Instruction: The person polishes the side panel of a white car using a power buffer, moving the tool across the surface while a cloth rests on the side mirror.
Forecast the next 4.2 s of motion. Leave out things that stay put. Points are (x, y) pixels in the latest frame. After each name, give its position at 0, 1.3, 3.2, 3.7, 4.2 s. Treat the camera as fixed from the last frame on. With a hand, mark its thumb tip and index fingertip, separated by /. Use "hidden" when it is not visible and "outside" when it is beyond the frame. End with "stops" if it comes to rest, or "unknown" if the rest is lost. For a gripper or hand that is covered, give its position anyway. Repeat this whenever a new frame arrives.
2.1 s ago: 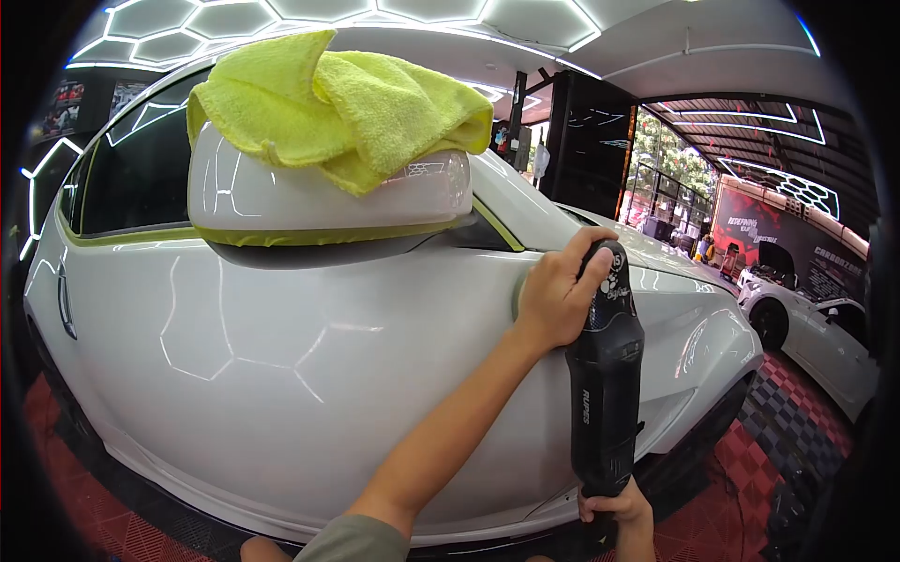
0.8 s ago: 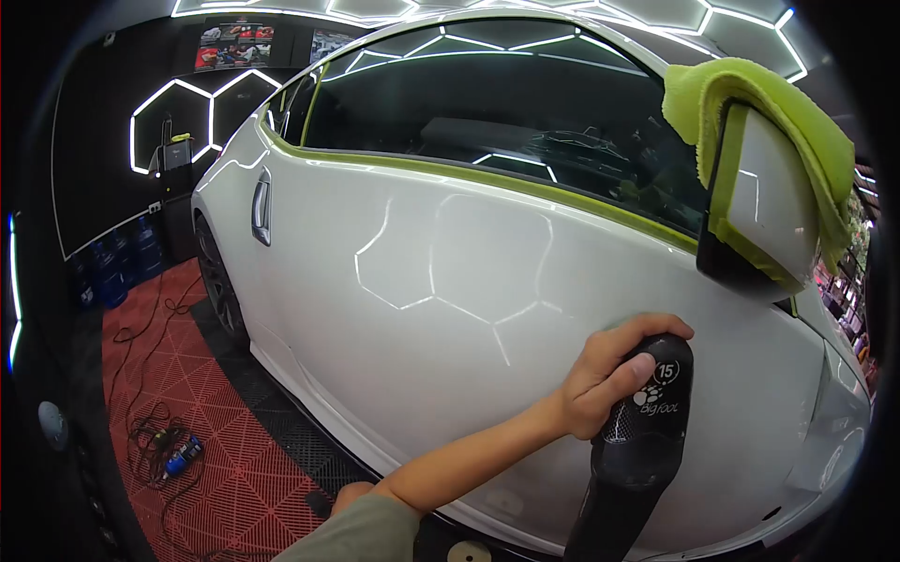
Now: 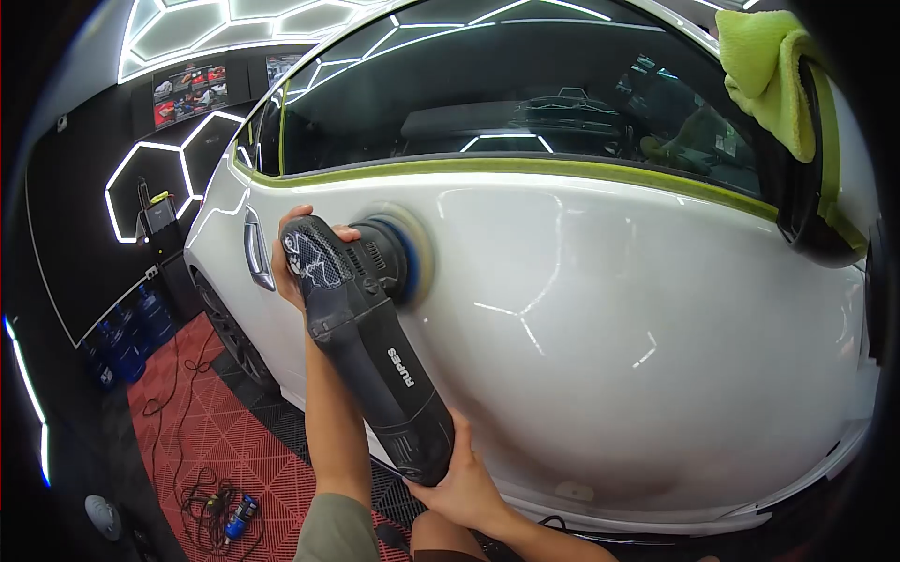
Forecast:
black power polisher: (366, 330) (800, 436) hidden (590, 472) (404, 420)
left hand: (269, 242)/(308, 203) (850, 368)/(843, 322) unknown
right hand: (413, 474)/(454, 404) (734, 558)/(761, 494) unknown

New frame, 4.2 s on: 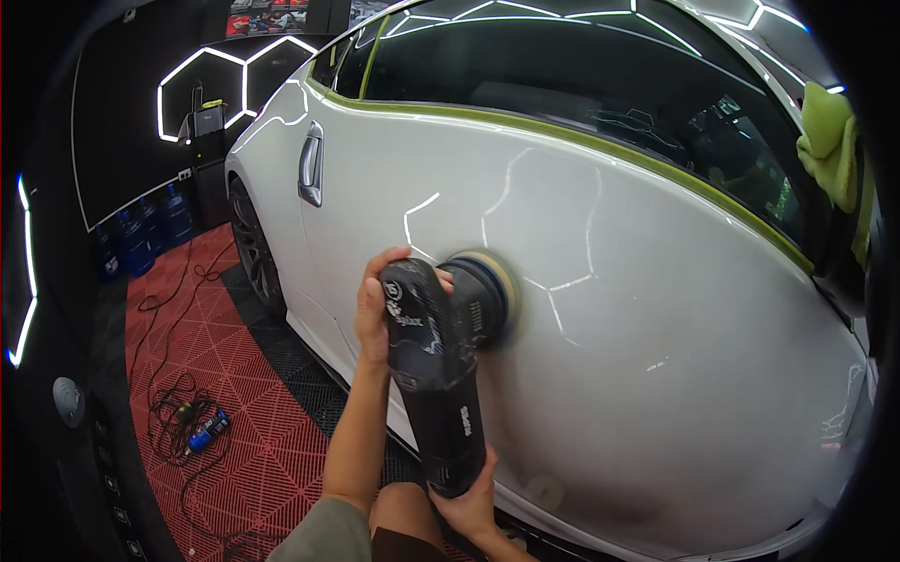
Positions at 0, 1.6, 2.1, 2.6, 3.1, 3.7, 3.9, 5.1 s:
black power polisher: (439, 358) (704, 520) (767, 552) (703, 498) (582, 446) (384, 329) (414, 344) (758, 541)
left hand: (356, 281)/(402, 248) (793, 523)/(802, 479) unknown
right hand: (429, 481)/(483, 436) outside/(621, 561) outside outside/(622, 555) unknown

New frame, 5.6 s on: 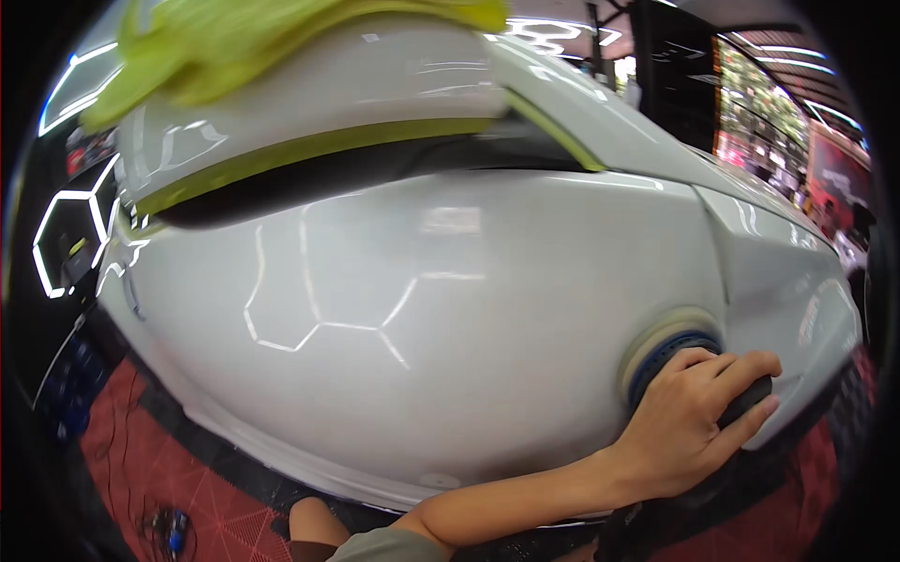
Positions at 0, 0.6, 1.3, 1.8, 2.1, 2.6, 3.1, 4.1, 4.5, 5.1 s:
black power polisher: (682, 429) (386, 447) (166, 379) (162, 364) (207, 383) (390, 436) (663, 440) (495, 435) (414, 421) (185, 345)

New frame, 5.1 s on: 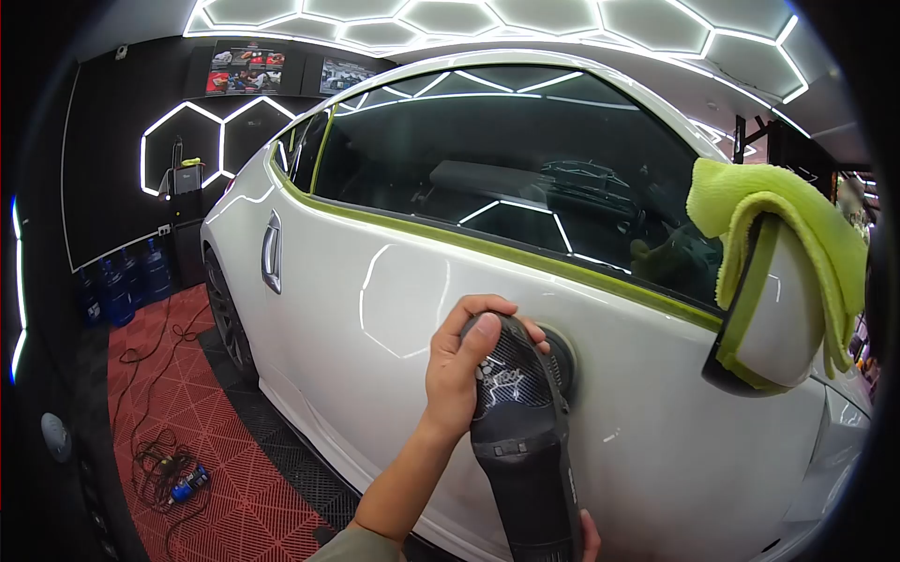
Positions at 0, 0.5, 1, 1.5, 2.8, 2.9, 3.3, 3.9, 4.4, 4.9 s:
black power polisher: (523, 436) (403, 375) (552, 429) (683, 491) (800, 520) (800, 521) (813, 493) (816, 476) (763, 504) (709, 498)
left hand: (490, 314)/(514, 305) (350, 259)/(379, 253) (522, 292)/(550, 285) (697, 380)/(707, 359) unknown
right hand: outside/(584, 510) (406, 526)/(466, 453) outside/(579, 508) outside/(663, 542) unknown

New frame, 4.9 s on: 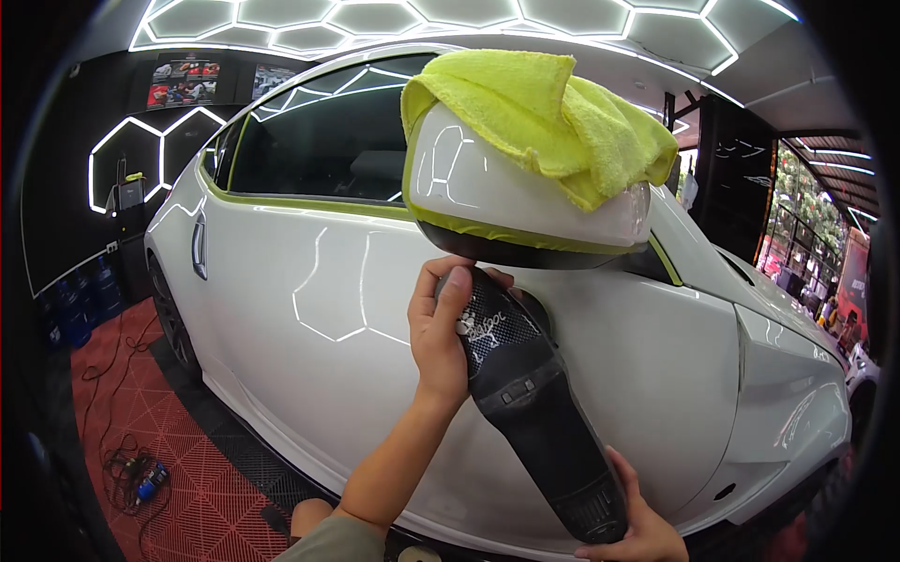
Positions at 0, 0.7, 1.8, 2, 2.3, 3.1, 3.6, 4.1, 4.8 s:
black power polisher: (527, 398) (503, 373) (283, 287) (268, 288) (253, 282) (295, 333) (485, 406) (657, 432) (687, 495)
left hand: (457, 267)/(477, 260) (403, 252)/(423, 248) (243, 206)/(256, 209) (232, 207)/(243, 209) (222, 209)/(234, 209) (251, 252)/(263, 247) (428, 293)/(432, 278) (671, 327)/(649, 311) (741, 422)/(724, 397)
right hand: (583, 554)/(609, 457) (573, 528)/(593, 415) (328, 437)/(372, 339) (303, 419)/(350, 326) (277, 400)/(321, 315) (343, 487)/(385, 396) (515, 559)/(561, 468) outside/(670, 491) outside

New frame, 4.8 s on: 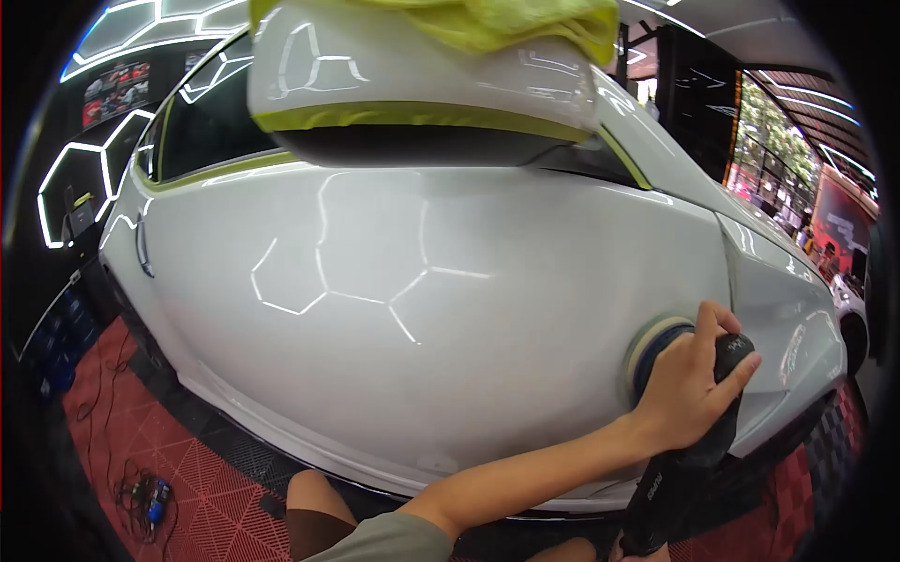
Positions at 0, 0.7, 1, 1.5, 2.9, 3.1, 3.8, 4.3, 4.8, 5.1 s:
black power polisher: (686, 438) (248, 347) (198, 337) (277, 393) (540, 446) (386, 431) (180, 340) (168, 271) (184, 253) (209, 244)
left hand: (748, 353)/(723, 320) (181, 261)/(207, 244) (139, 270)/(153, 255) (184, 328)/(214, 310) (533, 469)/(549, 431) (298, 418)/(318, 388) (130, 293)/(144, 279) (136, 196)/(153, 183) (149, 167)/(171, 152) (170, 144)/(197, 130)
right hand: outside/(621, 533) (313, 484)/(332, 421) (247, 454)/(266, 386) (346, 517)/(361, 457) (491, 557)/(523, 505) (424, 549)/(458, 489) (229, 452)/(250, 403) (192, 389)/(226, 337) (213, 392)/(246, 330) (242, 405)/(278, 333)

